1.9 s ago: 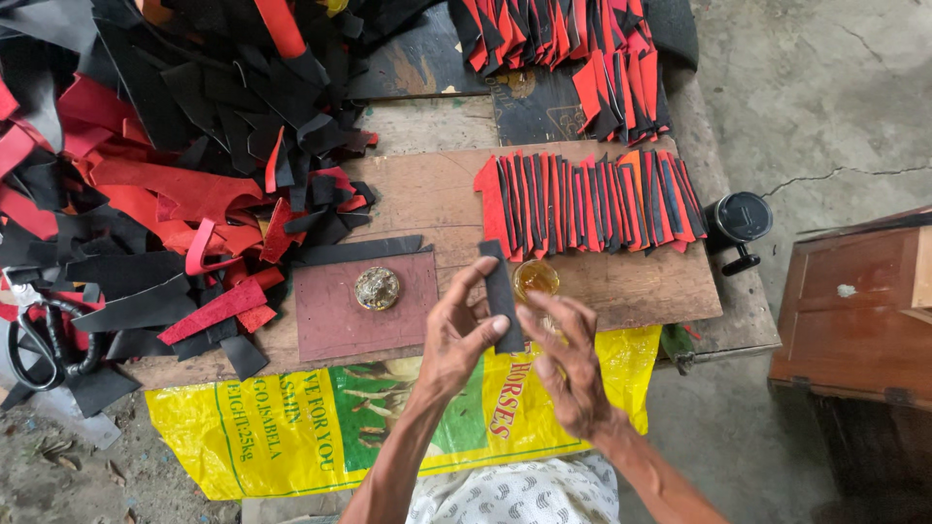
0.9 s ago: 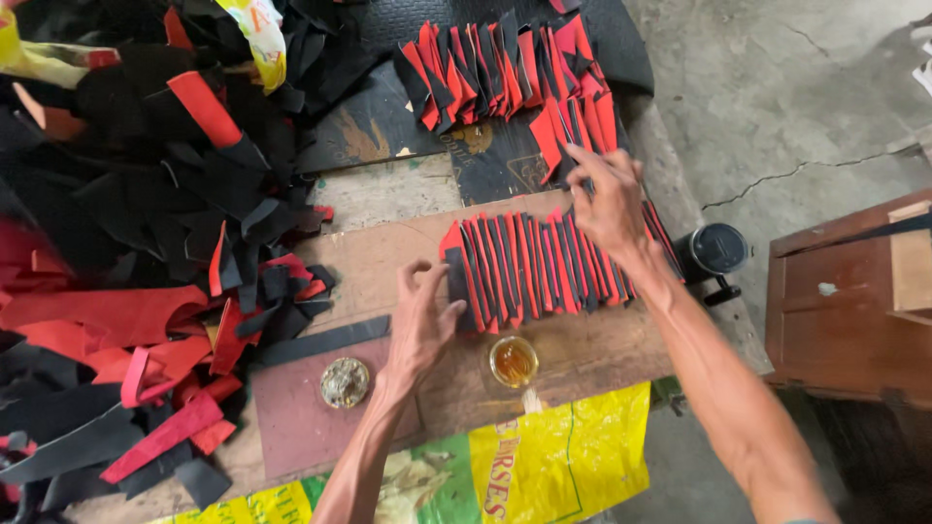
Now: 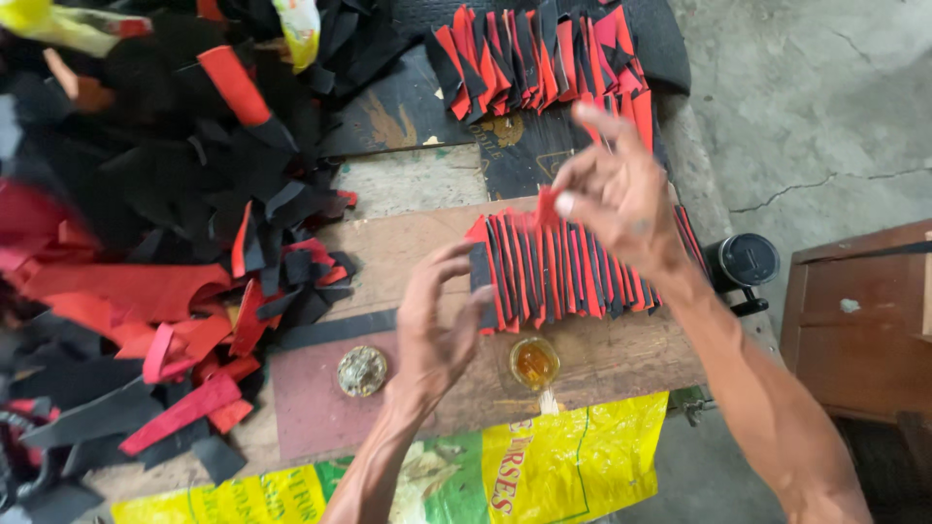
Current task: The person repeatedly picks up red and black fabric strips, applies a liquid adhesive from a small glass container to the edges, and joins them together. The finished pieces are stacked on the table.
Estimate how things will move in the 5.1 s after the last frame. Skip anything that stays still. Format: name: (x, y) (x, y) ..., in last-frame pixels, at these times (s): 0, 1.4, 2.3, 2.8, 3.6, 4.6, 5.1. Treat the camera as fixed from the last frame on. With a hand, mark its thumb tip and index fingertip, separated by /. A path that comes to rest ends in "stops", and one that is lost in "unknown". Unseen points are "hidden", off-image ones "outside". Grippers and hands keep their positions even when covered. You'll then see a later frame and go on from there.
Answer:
red fabric strip: (546, 213) (462, 448) (494, 450) (514, 473) (511, 458) (507, 443) (507, 436)
left hand: (482, 296)/(464, 272) (461, 424)/(458, 389) (496, 430)/(490, 383) (515, 452)/(510, 392) (512, 432)/(503, 376) (506, 421)/(494, 365) (508, 415)/(486, 360)
right hand: (567, 201)/(583, 117) (572, 386)/(541, 372) (566, 427)/(552, 414) (536, 440)/(526, 394) (537, 465)/(525, 418) (539, 465)/(526, 426) (550, 470)/(537, 424)

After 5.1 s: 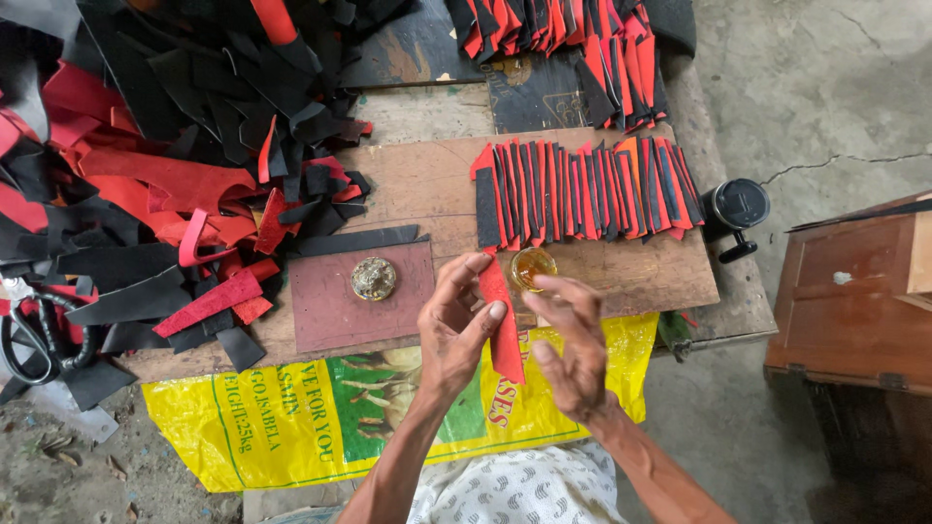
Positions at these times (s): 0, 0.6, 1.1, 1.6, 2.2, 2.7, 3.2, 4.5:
red fabric strip: (501, 320) (501, 311) (494, 300) (494, 285) (486, 279) (483, 277) (490, 308) (500, 297)
right hand: (539, 344)/(529, 305) (526, 347)/(515, 307) (524, 349)/(516, 307) (524, 345)/(521, 308) (522, 342)/(523, 314) (530, 348)/(519, 307) (548, 321)/(538, 281) (541, 345)/(519, 301)

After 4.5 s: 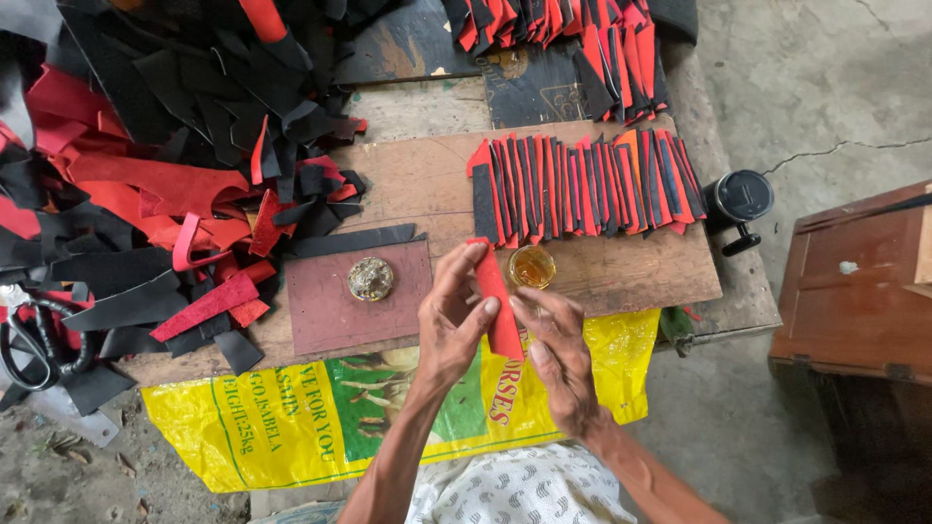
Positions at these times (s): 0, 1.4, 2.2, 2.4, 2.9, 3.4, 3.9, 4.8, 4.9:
red fabric strip: (495, 298) (487, 205) (479, 199) stops
tapered black fabric strip: (591, 86) (591, 86) (591, 86) (597, 82) (490, 224) (445, 309) (458, 321) (488, 330) (493, 332)
left hand: (498, 301)/(482, 247) (483, 207)/(488, 161) (478, 213)/(478, 188) (465, 201)/(452, 190) (498, 246)/(484, 209) (443, 319)/(437, 282) (455, 324)/(448, 285) (489, 333)/(489, 272) (493, 335)/(495, 274)
right hand: (537, 347)/(515, 303) (589, 292)/(592, 253) (611, 105)/(628, 58) (613, 101)/(641, 58) (558, 256)/(558, 217) (563, 291)/(529, 278) (568, 298)/(537, 287) (542, 299)/(532, 278) (526, 307)/(522, 270)

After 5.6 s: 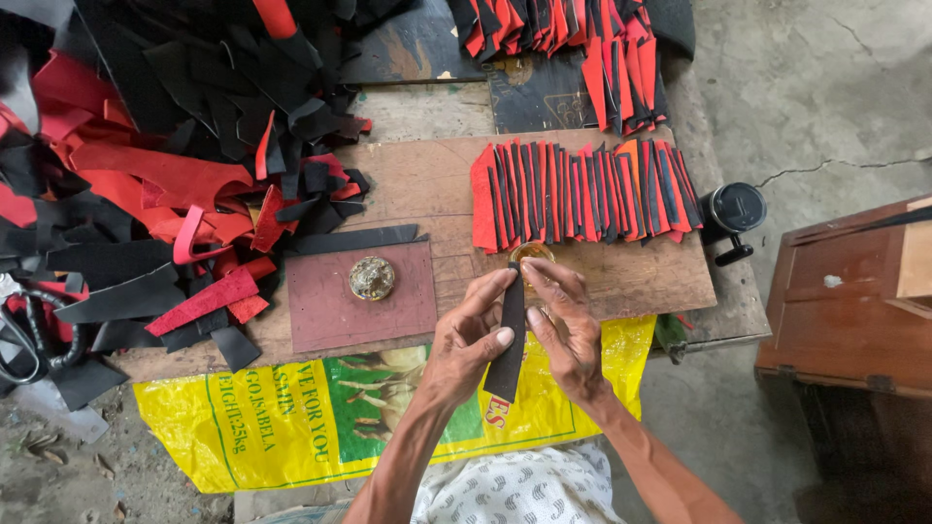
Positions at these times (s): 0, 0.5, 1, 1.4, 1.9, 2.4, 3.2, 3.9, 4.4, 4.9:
tapered black fabric strip: (508, 333) (507, 324) (516, 331) (503, 314) (506, 292) (499, 281) (489, 273) (478, 269) (482, 213) (492, 214)
left hand: (511, 337)/(511, 277) (509, 328)/(505, 268) (519, 334)/(517, 273) (505, 315)/(495, 256) (512, 322)/(499, 262) (509, 309)/(490, 247) (506, 307)/(474, 241) (501, 297)/(463, 236) (481, 225)/(483, 186) (485, 227)/(489, 187)
right hand: (535, 314)/(526, 269) (540, 323)/(522, 293) (542, 307)/(529, 267) (544, 328)/(521, 307) (542, 328)/(529, 286) (545, 342)/(527, 307) (537, 340)/(529, 312) (533, 356)/(523, 317) (572, 299)/(547, 280) (570, 294)/(549, 280)

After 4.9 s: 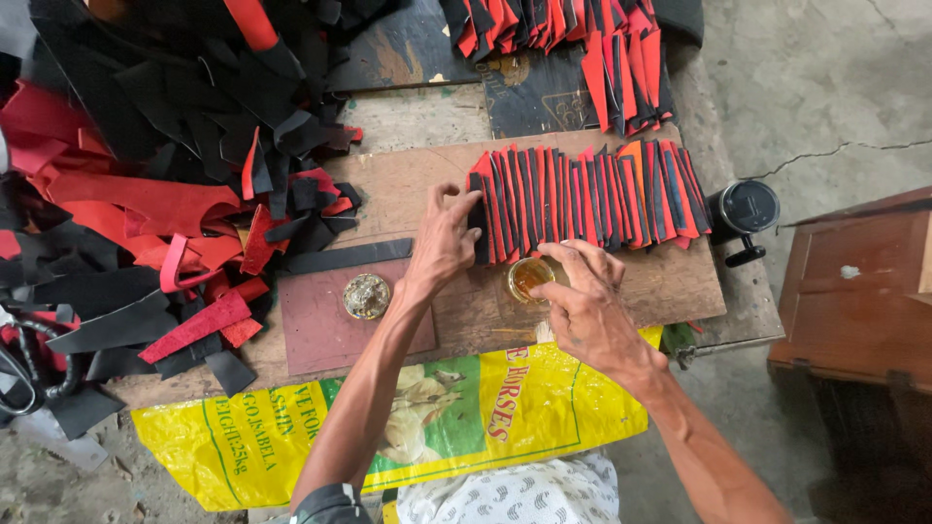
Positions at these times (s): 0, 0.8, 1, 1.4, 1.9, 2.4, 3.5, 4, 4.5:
long red fabric strip: (594, 80) (594, 80) (594, 80) (594, 80) (581, 66) (507, 283) (511, 365) (510, 362) (495, 344)
left hand: (471, 235)/(473, 194) (533, 320)/(528, 247) (531, 319)/(530, 246) (521, 340)/(524, 262) (447, 319)/(459, 269) (479, 311)/(510, 270) (516, 377)/(511, 313) (515, 375)/(510, 309) (499, 354)/(489, 286)
right hand: (558, 307)/(535, 294) (566, 314)/(546, 301) (593, 301)/(585, 318) (616, 124)/(644, 65) (608, 107)/(638, 51) (574, 317)/(582, 214) (534, 314)/(532, 276) (536, 318)/(529, 280) (529, 341)/(514, 311)

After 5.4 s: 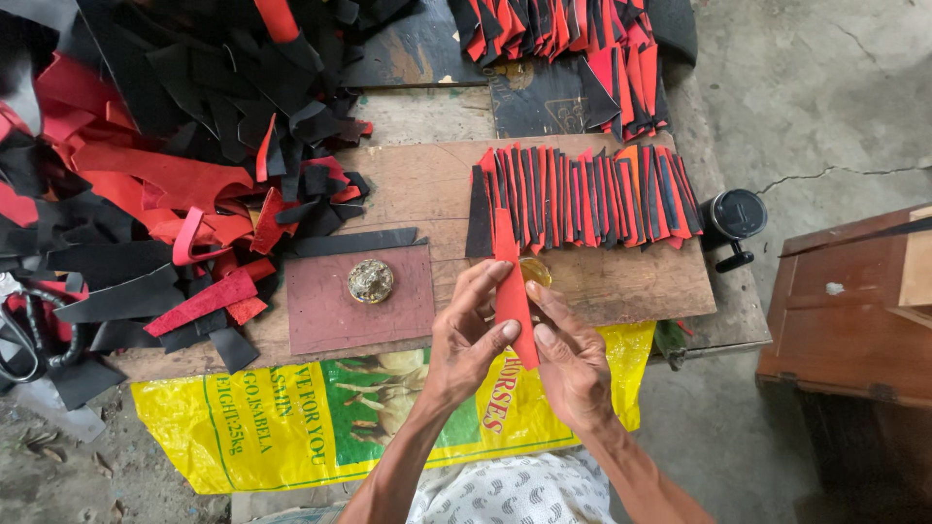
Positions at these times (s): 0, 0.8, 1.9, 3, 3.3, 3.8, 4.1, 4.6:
long red fabric strip: (511, 288) (506, 279) (483, 272) (514, 320) (515, 320) (471, 267) (470, 222) (485, 217)
left hand: (519, 328)/(508, 267) (513, 315)/(497, 254) (498, 304)/(470, 240) (506, 340)/(512, 286) (511, 337)/(515, 281) (472, 284)/(450, 239) (468, 232)/(466, 194) (481, 221)/(482, 185)
right hand: (542, 333)/(536, 287) (537, 348)/(529, 304) (536, 360)/(525, 334) (549, 302)/(542, 256) (548, 300)/(543, 246) (559, 337)/(533, 332) (590, 323)/(582, 295) (619, 272)/(622, 245)

